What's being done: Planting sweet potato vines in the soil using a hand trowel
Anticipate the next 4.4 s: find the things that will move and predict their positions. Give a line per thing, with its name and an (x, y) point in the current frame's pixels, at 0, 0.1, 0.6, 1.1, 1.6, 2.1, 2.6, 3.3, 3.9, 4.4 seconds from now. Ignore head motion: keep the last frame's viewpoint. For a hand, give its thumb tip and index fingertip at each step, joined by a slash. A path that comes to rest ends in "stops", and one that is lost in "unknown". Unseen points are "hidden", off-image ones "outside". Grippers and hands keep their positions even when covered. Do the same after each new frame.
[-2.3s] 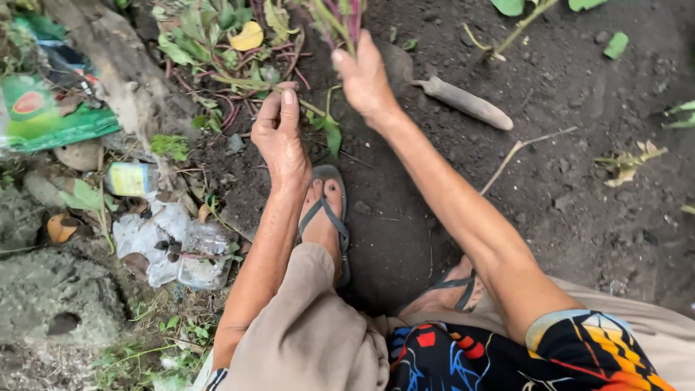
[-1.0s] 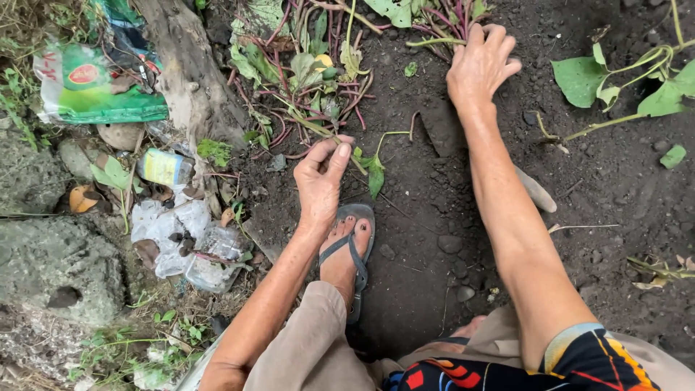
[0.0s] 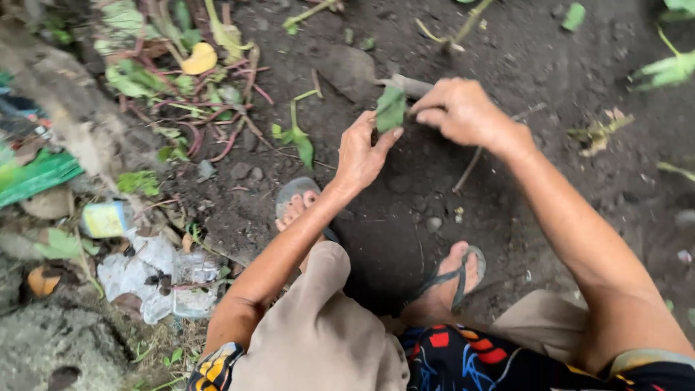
bundle of sweet potato vine cuttings: (393, 106) (425, 92) (506, 47) (447, 17) (305, 43) (292, 45) outside outside (239, 25) (236, 63)
left hand: (400, 129)/(392, 121) (417, 138)/(421, 132) (461, 166)/(464, 161) (387, 111)/(375, 117) (331, 85)/(320, 84) (330, 92)/(316, 86) (159, 19)/(165, 9) (34, 39)/(26, 41) (85, 79)/(88, 102) (186, 30)/(177, 58)
right hand: (416, 117)/(413, 109) (455, 101)/(454, 93) (494, 89)/(485, 83) (432, 64)/(419, 53) (327, 90)/(313, 67) (322, 110)/(296, 79) (322, 69)/(317, 44) (291, 77)/(284, 55) (259, 94)/(251, 82) (272, 102)/(272, 110)

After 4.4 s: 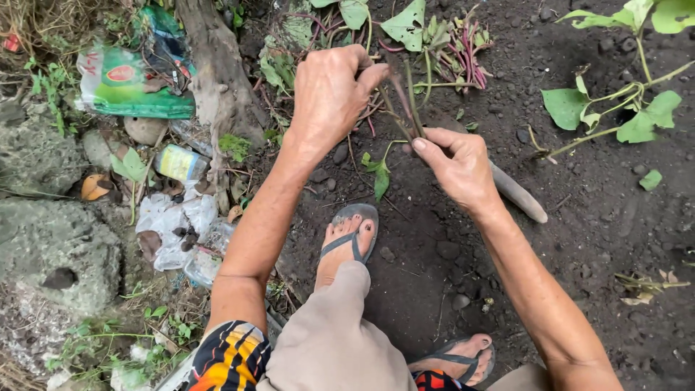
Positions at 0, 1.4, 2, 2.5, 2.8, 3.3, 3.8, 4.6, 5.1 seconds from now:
bundle of sweet potato vine cuttings: (406, 103) (429, 82) (314, 55) (278, 64) (292, 51) (280, 57) (231, 33) (264, 47) (284, 38)
vine with broad green leaves: (354, 13) (354, 13) (354, 13) (354, 13) outside stops
left hand: (387, 67)/(366, 81) (437, 120)/(448, 108) (314, 73)/(333, 74) (308, 65)/(281, 80) (328, 77)/(309, 81) (309, 82)/(296, 82) (269, 40)/(254, 48) (300, 44)/(284, 57) (320, 36)/(312, 47)
right hand: (416, 141)/(408, 146) (462, 117)/(440, 121) (382, 115)/(374, 105) (351, 79)/(351, 54) (386, 37)/(387, 35) (345, 53)/(333, 33) (352, 24)/(349, 22) (335, 84)/(339, 85) (347, 95)/(347, 96)

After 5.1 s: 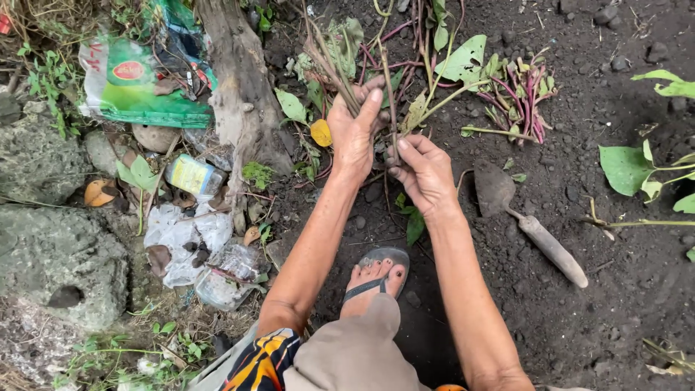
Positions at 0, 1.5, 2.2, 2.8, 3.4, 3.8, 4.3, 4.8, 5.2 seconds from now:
hand trowel with wooden handle: (528, 224) (528, 224) (528, 224) (528, 224) (525, 223) (550, 273) (578, 357) outside outside
bundle of sweet potato vine cuttings: (340, 81) (221, 113) (239, 105) (401, 120) (547, 162) outside outside outside outside
left hand: (384, 85)/(370, 93) (253, 120)/(248, 131) (273, 111)/(262, 129) (418, 151)/(407, 155) (551, 203)/(529, 205) outside/(676, 272) outside outside outside
right hand: (400, 143)/(398, 142) (381, 100)/(396, 104) (402, 26)/(400, 25) (451, 89)/(459, 102) (543, 256)/(551, 237) (557, 293)/(561, 280) outside outside outside

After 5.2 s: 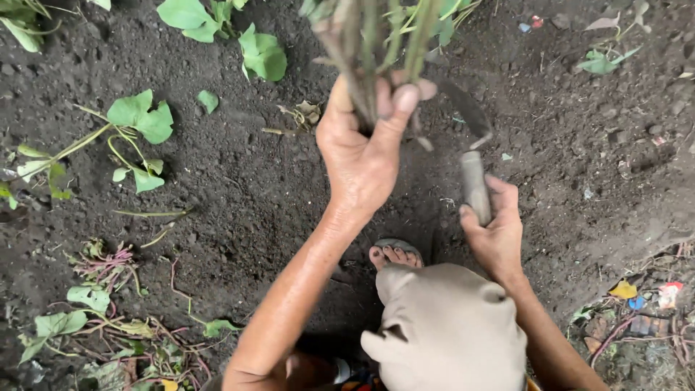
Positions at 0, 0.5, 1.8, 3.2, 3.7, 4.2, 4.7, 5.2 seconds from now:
hand trowel with wooden handle: (471, 157) (493, 164) (490, 207) (526, 208) (524, 154) (531, 222) (479, 196) (473, 191)
bundle of sweet potato vine cuttings: (371, 54) (449, 85) (489, 96) (487, 93) (490, 93) (480, 86) (519, 110) (569, 94)
left hand: (407, 98)/(393, 79) (465, 126)/(451, 138) (493, 128)/(488, 130) (495, 124)/(491, 130) (500, 127)/(492, 132) (487, 120)/(473, 129) (519, 143)/(509, 147) (557, 130)/(545, 130)
right hand: (464, 210)/(487, 180) (490, 203)/(500, 180) (479, 252)/(497, 217) (529, 251)/(543, 212) (530, 192)/(540, 157) (529, 276)/(552, 233) (464, 231)/(491, 199) (459, 232)/(478, 195)

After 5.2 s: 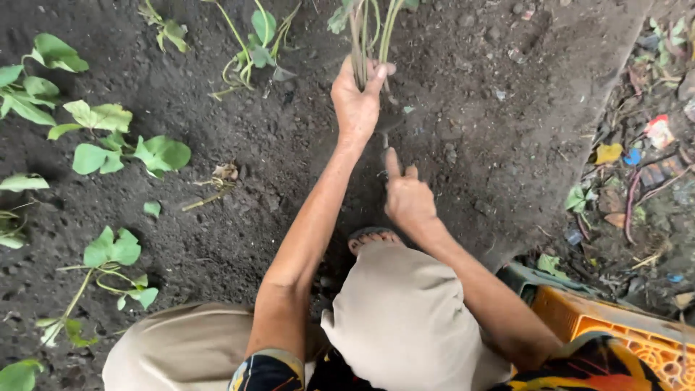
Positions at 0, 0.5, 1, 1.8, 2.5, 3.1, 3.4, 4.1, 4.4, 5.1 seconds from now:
hand trowel with wooden handle: (388, 150) (415, 139) (414, 135) (417, 125) (408, 143) (415, 109) (382, 131) (386, 109) (401, 107) (366, 170)
bundle of sweet potato vine cuttings: (368, 38) (356, 41) (340, 46) (352, 45) (334, 46) (323, 50) (333, 55) stops
left hand: (383, 68)/(376, 74) (372, 56)/(368, 62) (361, 68)/(356, 68) (369, 66)/(367, 73) (353, 68)/(349, 70) (343, 74)/(338, 84) (352, 75)/(347, 78) (348, 75)/(344, 77) (345, 76)/(337, 87) (349, 69)/(345, 65)
right hand: (397, 190)/(393, 151) (430, 181)/(419, 142) (421, 170)/(424, 137) (417, 157)/(426, 126) (414, 175)/(408, 130) (419, 136)/(426, 97) (392, 172)/(387, 130) (390, 130)/(389, 99) (408, 126)/(404, 110) (378, 196)/(363, 159)

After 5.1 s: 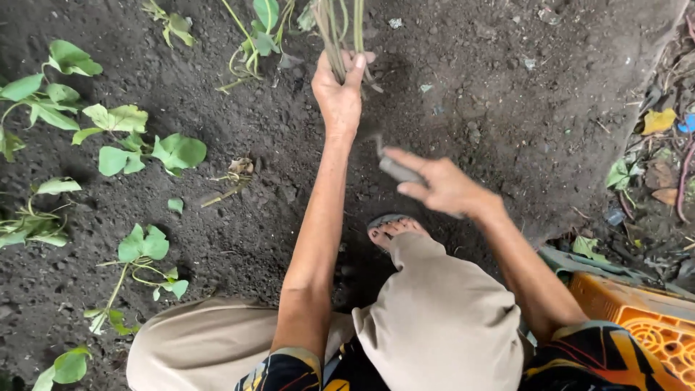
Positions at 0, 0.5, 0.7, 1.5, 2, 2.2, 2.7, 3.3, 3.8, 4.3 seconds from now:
hand trowel with wooden handle: (384, 161) (368, 185) stops
bundle of sweet potato vine cuttings: (342, 38) (361, 46) (369, 46) (307, 87) (313, 102) stops
left hand: (362, 54)/(357, 50) (379, 72)/(374, 71) (383, 71)/(371, 79) (326, 109)/(318, 113) (377, 88)/(377, 75) (368, 72)/(368, 64) (368, 72)/(369, 67) (374, 77)/(360, 66) (378, 67)/(374, 63) (373, 64)/(367, 62)
right hand: (398, 188)/(381, 150) (403, 89)/(394, 78) (378, 73)/(369, 69) (390, 55)/(386, 57) (374, 67)/(373, 71) (381, 54)/(386, 64) (382, 65)/(373, 61) (374, 71)/(371, 65) (405, 48)/(405, 24) (382, 141)/(408, 95)

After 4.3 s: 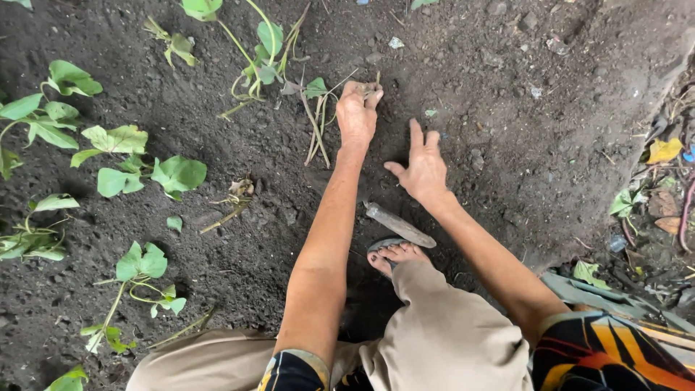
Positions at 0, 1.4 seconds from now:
right hand: (386, 166)/(414, 121) (376, 98)/(371, 85)

